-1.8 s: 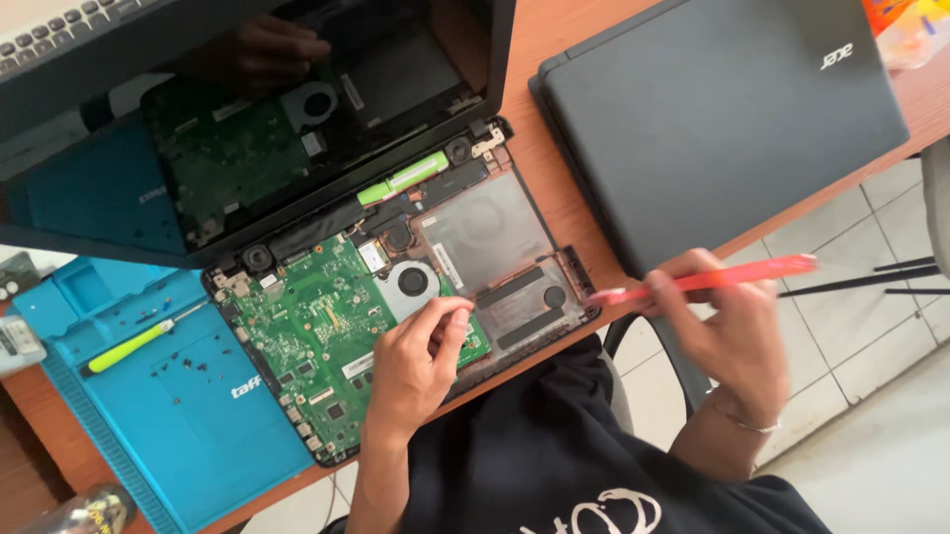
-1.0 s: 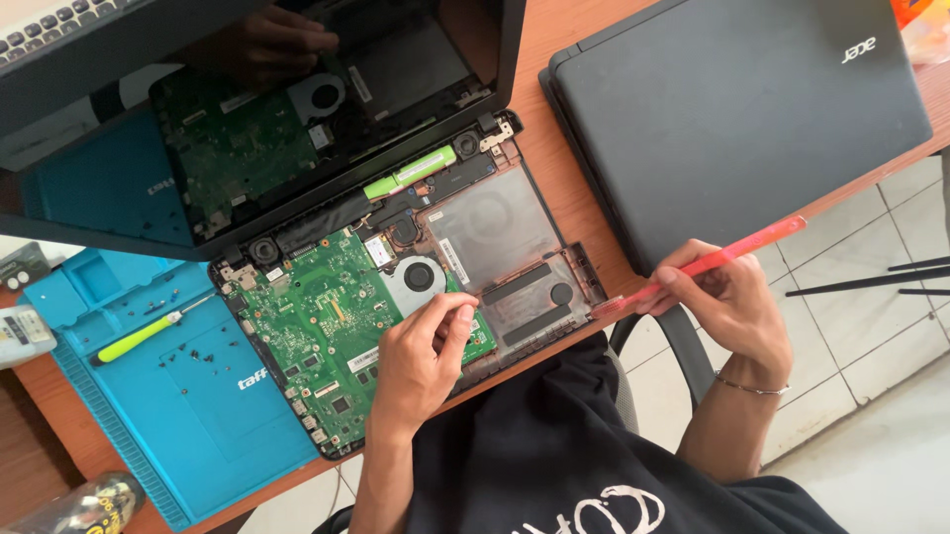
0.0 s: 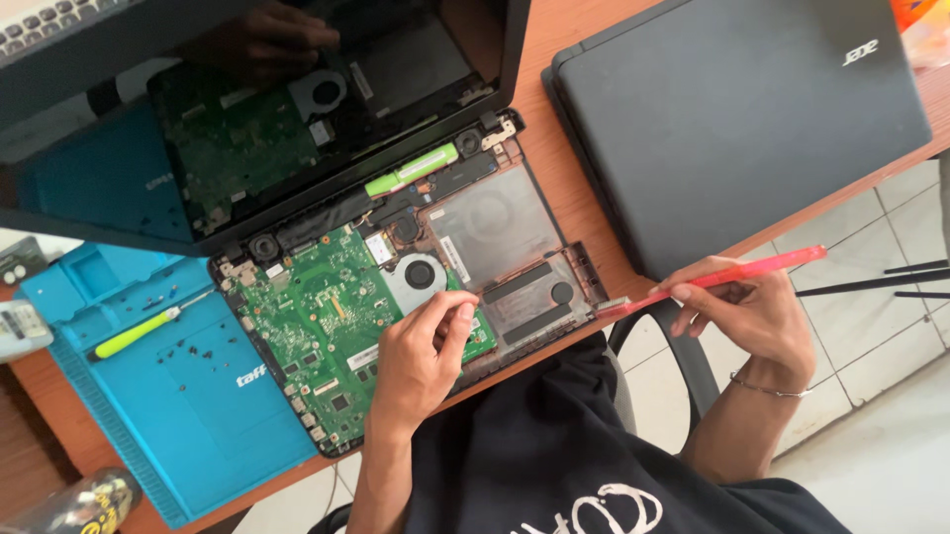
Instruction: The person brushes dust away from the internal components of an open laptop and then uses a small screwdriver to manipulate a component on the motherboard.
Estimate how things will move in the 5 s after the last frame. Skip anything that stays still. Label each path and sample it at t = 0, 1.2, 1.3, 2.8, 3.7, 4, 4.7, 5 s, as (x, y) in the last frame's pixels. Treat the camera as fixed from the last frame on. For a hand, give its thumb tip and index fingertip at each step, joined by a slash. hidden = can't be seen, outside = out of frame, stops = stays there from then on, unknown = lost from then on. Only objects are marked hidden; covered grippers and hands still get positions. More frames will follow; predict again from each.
red toothbrush: (712, 277) (722, 276) (721, 274) (666, 247) (659, 254) (655, 258) (648, 258) (652, 251)
right hand: (677, 285)/(670, 284) (683, 279)/(679, 278) (683, 279)/(679, 279) (621, 254)/(618, 253) (617, 257)/(613, 254) (615, 265)/(613, 255) (610, 262)/(605, 256) (618, 252)/(613, 248)

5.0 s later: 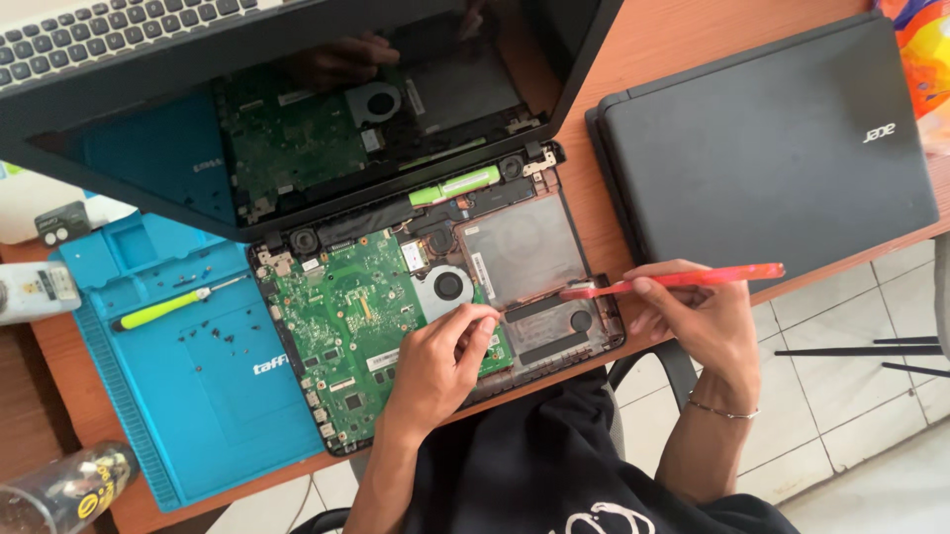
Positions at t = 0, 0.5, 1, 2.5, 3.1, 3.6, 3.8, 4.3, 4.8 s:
red toothbrush: (672, 280) (679, 277) (635, 284) (703, 302) (643, 294) (663, 304) (653, 298) (680, 305) (622, 285)
right hand: (639, 278)/(634, 273) (647, 275)/(637, 273) (604, 286)/(598, 283) (669, 289)/(675, 288) (623, 286)/(628, 286) (642, 294)/(645, 292) (629, 288)/(634, 288) (650, 291)/(655, 290) (601, 282)/(605, 280)

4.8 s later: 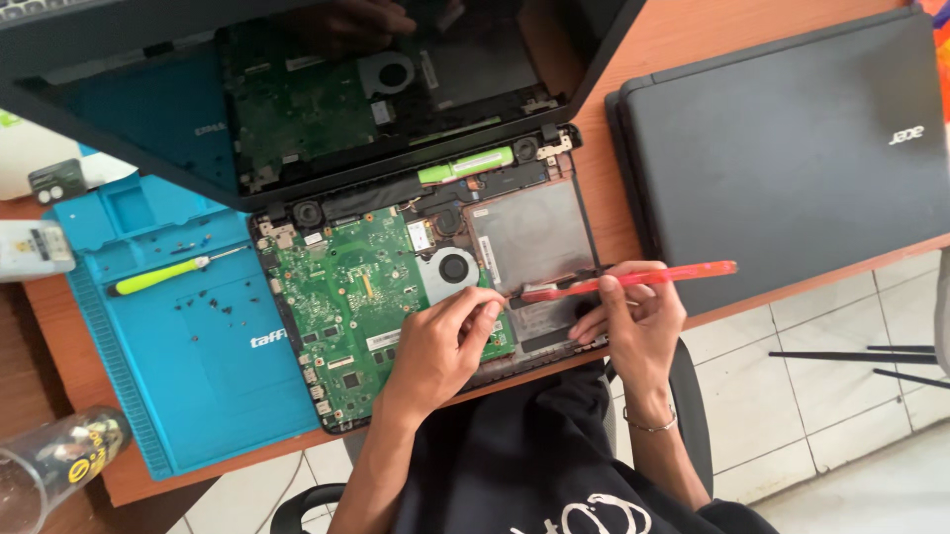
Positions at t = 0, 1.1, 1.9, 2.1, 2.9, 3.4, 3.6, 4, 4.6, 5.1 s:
red toothbrush: (629, 279) (691, 238) (682, 228) (720, 228) (662, 283) (558, 281) (522, 294) (347, 330) (28, 490) (139, 385)
left hand: (496, 304)/(497, 301) (495, 308)/(497, 302) (495, 307)/(496, 300) (493, 307)/(496, 301) (491, 306)/(493, 302) (489, 345)/(486, 317) (477, 351)/(469, 333) (309, 390)/(309, 377) outside (178, 428)/(163, 434)
right hand: (608, 275)/(612, 273) (653, 232)/(665, 220) (649, 228)/(668, 213) (678, 225)/(695, 210) (632, 285)/(642, 278) (532, 300)/(534, 289) (510, 303)/(512, 288) (545, 273)/(556, 258) (496, 268)/(491, 235) (575, 261)/(577, 227)

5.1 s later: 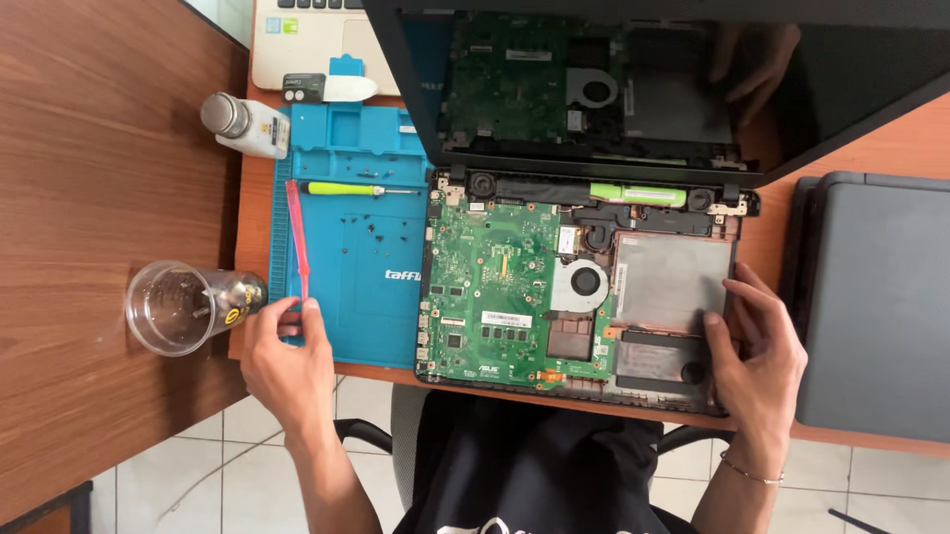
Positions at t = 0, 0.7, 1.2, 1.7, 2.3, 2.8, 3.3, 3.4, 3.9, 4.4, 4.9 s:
small green-handled screwdriver: (359, 190) (359, 190) (362, 190) (375, 199) (515, 304) (508, 307) (502, 307) (499, 307) (508, 312) stops
left hand: (310, 305)/(297, 304) (367, 214)/(365, 190) (360, 198)/(360, 185) (377, 211)/(372, 196) (497, 308)/(502, 290) (481, 309)/(499, 296) (476, 313)/(492, 299) (473, 314)/(487, 299) (468, 318)/(499, 303) (470, 321)/(500, 305) (483, 320)/(501, 306)
right hand: (711, 315)/(728, 283) (710, 313)/(727, 281) (708, 310)/(725, 278) (709, 299)/(738, 267) (574, 328)/(578, 306) (571, 327)/(570, 312) stops

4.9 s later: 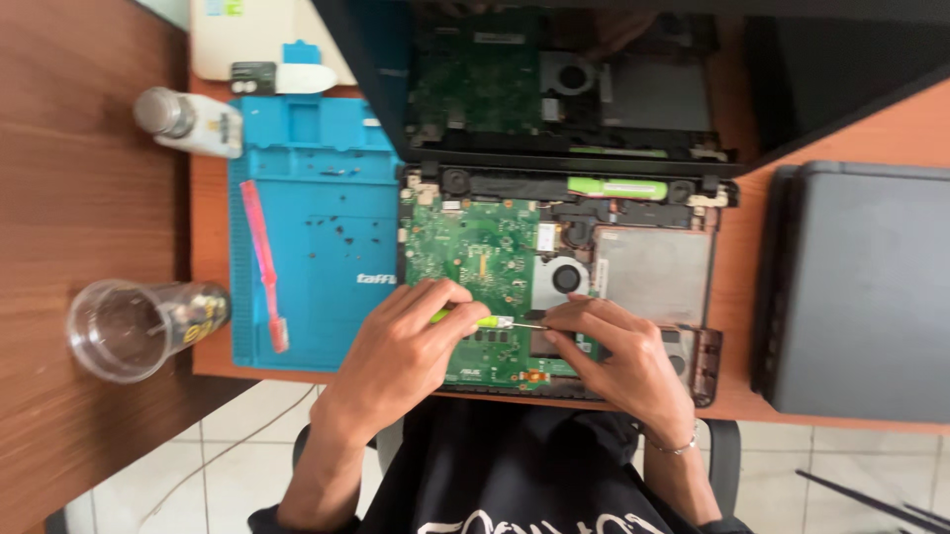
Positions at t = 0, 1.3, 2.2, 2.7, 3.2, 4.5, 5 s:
small green-handled screwdriver: (488, 322) (292, 195) hidden hidden (243, 220) (309, 267) (390, 303)
left hand: (460, 328)/(478, 314) (302, 203)/(294, 191) (317, 256)/(338, 209) (317, 255)/(335, 212) (243, 222)/(250, 201) (309, 276)/(316, 257) (390, 315)/(394, 297)
right hand: (552, 334)/(550, 318) (527, 293)/(526, 250) (535, 282)/(533, 248) (535, 281)/(533, 247) (541, 277)/(538, 247) (505, 286)/(502, 250) (447, 300)/(436, 270)

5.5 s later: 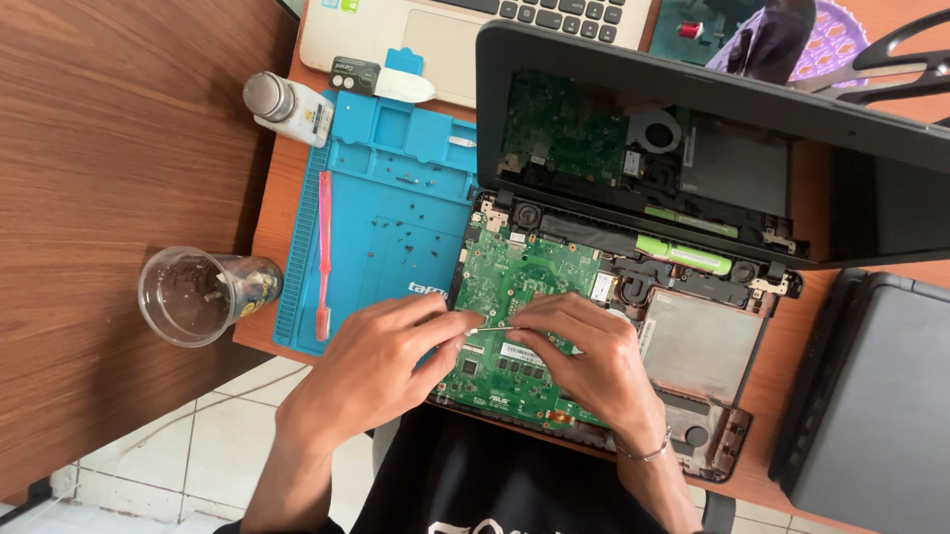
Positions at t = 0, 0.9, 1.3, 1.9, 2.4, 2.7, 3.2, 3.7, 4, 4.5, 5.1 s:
small green-handled screwdriver: (459, 332) (437, 288) (445, 211) (460, 205) hidden hidden hidden hidden hidden hidden hidden
left hand: (460, 343)/(472, 324) (441, 296)/(444, 283) (442, 219)/(431, 221) (439, 211)/(444, 210) (454, 215)/(452, 213) (459, 224)/(458, 216) (441, 233)/(454, 210) (450, 231)/(463, 201) (448, 229)/(452, 194) (456, 231)/(466, 198) (454, 225)/(461, 196)
right hand: (515, 338)/(514, 317) (528, 328)/(542, 275) (546, 319)/(564, 266) (550, 318)/(568, 261) stops

